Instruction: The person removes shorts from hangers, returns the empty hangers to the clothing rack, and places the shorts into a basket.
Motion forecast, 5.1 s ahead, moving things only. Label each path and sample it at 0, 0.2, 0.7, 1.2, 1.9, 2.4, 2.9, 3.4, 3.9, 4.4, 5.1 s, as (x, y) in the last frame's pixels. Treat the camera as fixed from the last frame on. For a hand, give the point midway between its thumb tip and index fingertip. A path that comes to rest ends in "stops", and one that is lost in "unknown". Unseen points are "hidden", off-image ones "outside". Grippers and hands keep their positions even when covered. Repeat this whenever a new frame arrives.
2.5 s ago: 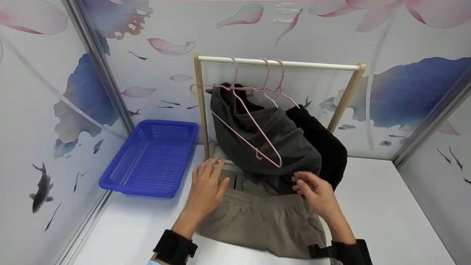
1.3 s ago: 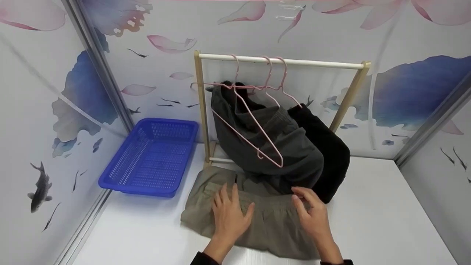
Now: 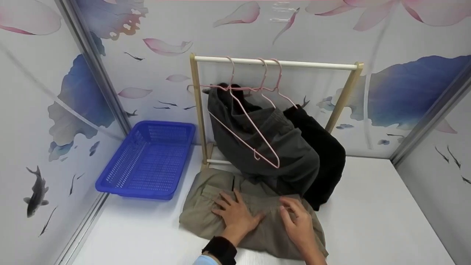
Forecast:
khaki shorts: (254, 218) (254, 218) (252, 217) (247, 217) (237, 220) (234, 220) (231, 218) (230, 209) (221, 200) (206, 181) (191, 164)
left hand: (253, 200) (252, 201) (250, 202) (237, 199) (227, 208) (224, 208) (222, 201) (215, 192) (205, 182) (192, 170) (176, 154)
right hand: (283, 202) (282, 203) (284, 204) (283, 206) (278, 208) (274, 206) (273, 207) (270, 208) (268, 209) (268, 210) (261, 207)

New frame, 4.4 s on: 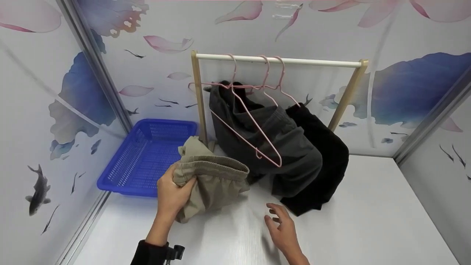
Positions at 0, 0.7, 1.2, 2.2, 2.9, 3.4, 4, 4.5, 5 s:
khaki shorts: (208, 180) (193, 163) (176, 148) (152, 134) (154, 145) (159, 157) (158, 162) (151, 163) (151, 163)
left hand: (194, 169) (178, 153) (160, 141) (130, 126) (135, 136) (149, 149) (158, 149) (185, 162) (210, 167)
right hand: (270, 208) (263, 205) (258, 203) (253, 199) (254, 202) (256, 204) (255, 204) (258, 204) (265, 199)

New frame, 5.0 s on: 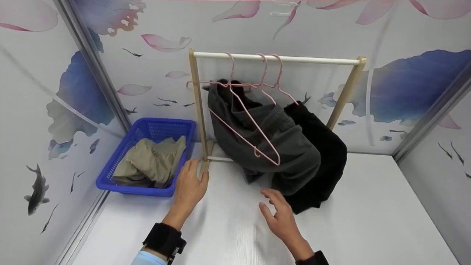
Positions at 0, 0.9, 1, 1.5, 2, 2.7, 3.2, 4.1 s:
left hand: (208, 165) (230, 170) (232, 169) (241, 168) (247, 165) (248, 163) (247, 163) (243, 163)
right hand: (264, 197) (270, 190) (270, 189) (275, 184) (288, 172) (304, 149) (309, 140) (300, 139)

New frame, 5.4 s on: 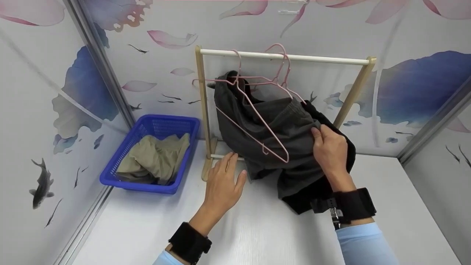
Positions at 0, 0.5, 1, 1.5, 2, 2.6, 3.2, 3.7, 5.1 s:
dark gray shorts: (274, 135) (277, 137) (280, 145) (283, 153) (284, 158) (283, 165) (278, 178) (275, 191) (281, 200)
pink hanger: (272, 85) (281, 89) (289, 97) (293, 108) (292, 117) (292, 130) (286, 146) (282, 160) (282, 168)
right hand: (319, 136) (329, 144) (334, 153) (337, 164) (337, 172) (335, 182) (332, 196) (330, 207) (335, 211)

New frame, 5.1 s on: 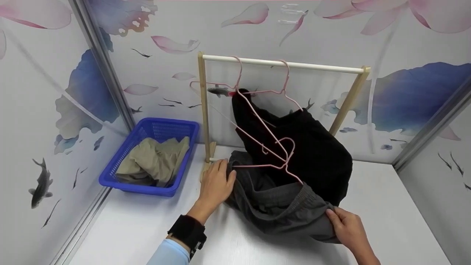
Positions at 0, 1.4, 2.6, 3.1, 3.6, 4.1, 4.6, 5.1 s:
dark gray shorts: (278, 203) (268, 206) (259, 206) (257, 205) (260, 203) (262, 202) (266, 201) (268, 202)
pink hanger: (280, 172) (269, 179) (260, 179) (257, 180) (259, 177) (267, 176) (280, 181) (285, 182)
left hand: (235, 165) (229, 172) (222, 181) (218, 183) (220, 179) (226, 175) (237, 170) (241, 169)
right hand: (331, 214) (321, 216) (314, 209) (311, 209) (314, 207) (312, 196) (302, 193) (304, 194)

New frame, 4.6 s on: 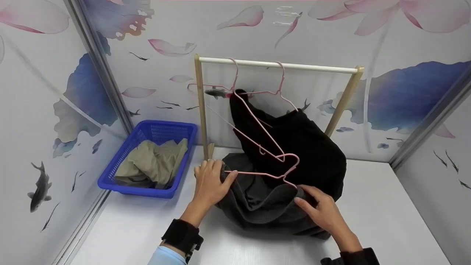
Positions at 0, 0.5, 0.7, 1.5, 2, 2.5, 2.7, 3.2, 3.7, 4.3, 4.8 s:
pink hanger: (277, 180) (283, 182) (283, 180) (281, 180) (283, 180) (284, 181) (284, 181) (285, 181) (285, 180) (292, 172) (291, 175)
left hand: (234, 170) (238, 169) (235, 168) (233, 168) (224, 165) (218, 163) (216, 162) (212, 161) (210, 159) (226, 178) (227, 182)
right hand: (300, 193) (301, 194) (304, 192) (305, 191) (307, 191) (307, 191) (307, 191) (309, 193) (309, 193) (314, 192) (314, 194)

